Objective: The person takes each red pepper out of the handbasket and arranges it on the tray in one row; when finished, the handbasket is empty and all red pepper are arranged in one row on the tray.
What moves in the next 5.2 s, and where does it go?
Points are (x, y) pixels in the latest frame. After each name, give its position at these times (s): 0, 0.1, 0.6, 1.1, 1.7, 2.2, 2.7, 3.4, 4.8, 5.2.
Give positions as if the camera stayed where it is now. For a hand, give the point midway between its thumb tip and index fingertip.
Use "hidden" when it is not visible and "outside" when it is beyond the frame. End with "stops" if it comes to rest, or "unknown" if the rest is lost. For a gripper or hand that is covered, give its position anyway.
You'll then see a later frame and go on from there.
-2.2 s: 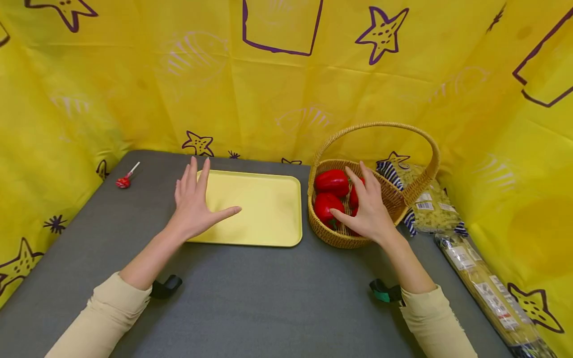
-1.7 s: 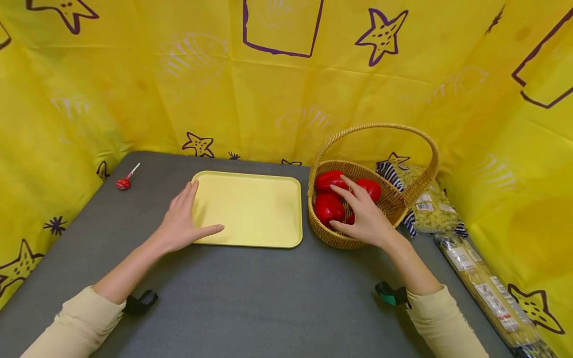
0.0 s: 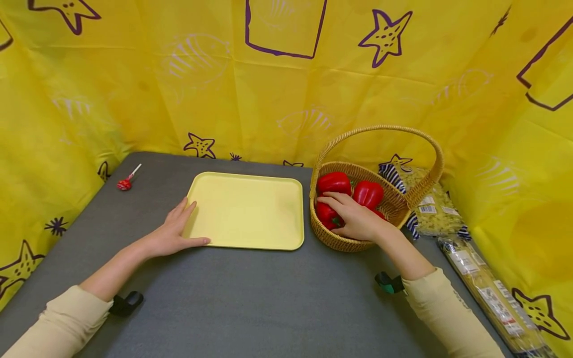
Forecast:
red bell pepper: (328, 213) (328, 213) (328, 213) (329, 213) (331, 212) (334, 212) (337, 211) (342, 208) (312, 209) (300, 210)
right hand: (322, 218) (321, 218) (321, 218) (322, 216) (326, 214) (329, 213) (332, 210) (336, 208) (304, 209) (292, 209)

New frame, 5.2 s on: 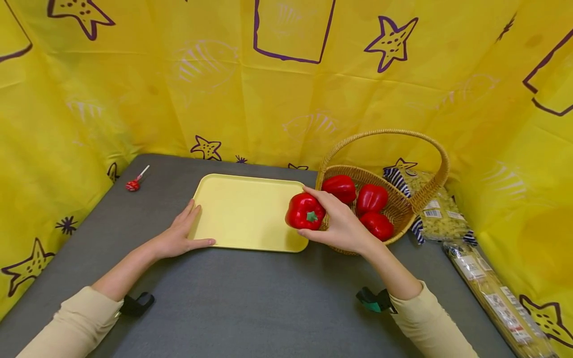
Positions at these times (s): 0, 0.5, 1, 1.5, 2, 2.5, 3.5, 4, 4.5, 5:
red bell pepper: (305, 212) (292, 216) (281, 216) (269, 215) (259, 214) (248, 210) (226, 201) (214, 196) (211, 191) (208, 192)
right hand: (297, 211) (285, 215) (273, 218) (260, 215) (250, 213) (240, 210) (217, 196) (206, 189) (203, 185) (201, 186)

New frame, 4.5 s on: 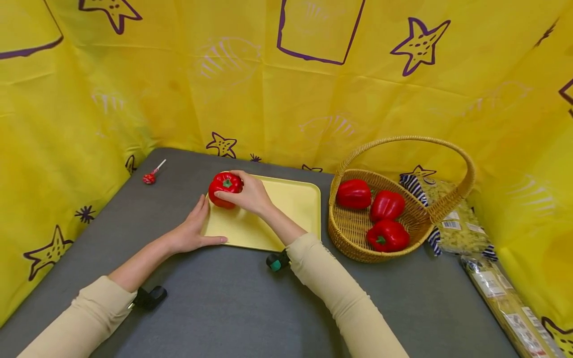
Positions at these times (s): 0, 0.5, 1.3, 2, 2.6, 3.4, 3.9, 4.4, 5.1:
right hand: (219, 182) (216, 183) (224, 184) (243, 187) (268, 198) (302, 215) (326, 222) (352, 226) (375, 230)

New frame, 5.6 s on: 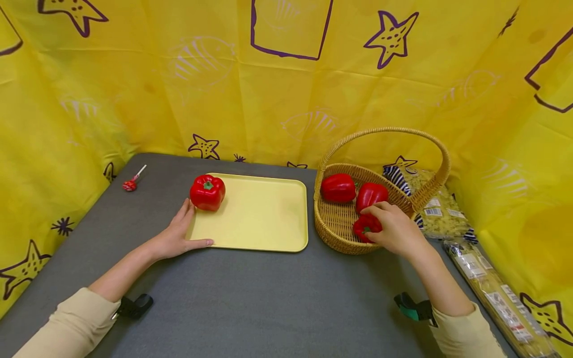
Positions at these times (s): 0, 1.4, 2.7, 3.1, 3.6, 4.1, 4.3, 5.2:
red bell pepper: (368, 228) (365, 223) (359, 214) (356, 213) (349, 213) (332, 215) (325, 217) (295, 223)
right hand: (362, 225) (360, 228) (350, 212) (347, 210) (338, 210) (321, 213) (313, 215) (284, 221)

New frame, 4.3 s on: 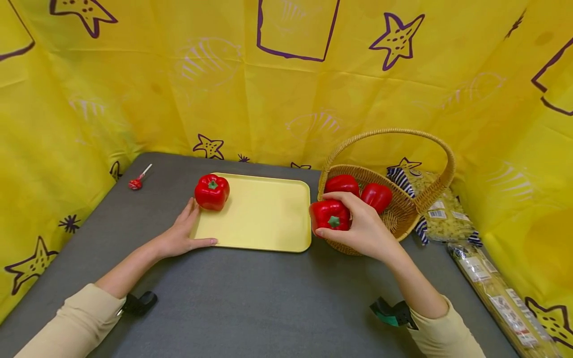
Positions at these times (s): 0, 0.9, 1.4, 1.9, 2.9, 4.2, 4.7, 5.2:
red bell pepper: (330, 217) (301, 222) (289, 225) (280, 224) (257, 213) (242, 200) stops
right hand: (317, 215) (289, 221) (278, 224) (268, 222) (247, 206) (234, 191) stops

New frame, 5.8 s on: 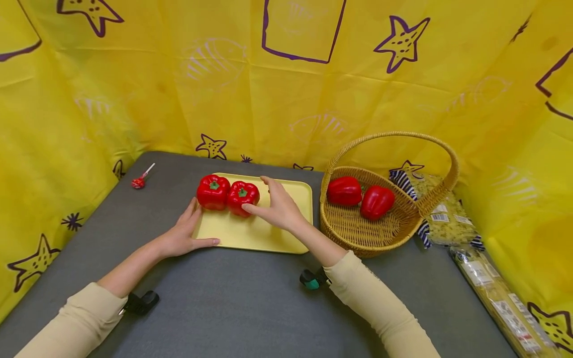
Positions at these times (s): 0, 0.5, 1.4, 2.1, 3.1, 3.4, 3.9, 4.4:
right hand: (248, 191) (266, 196) (307, 205) (356, 194) (380, 192) (380, 193) (379, 197) (375, 201)

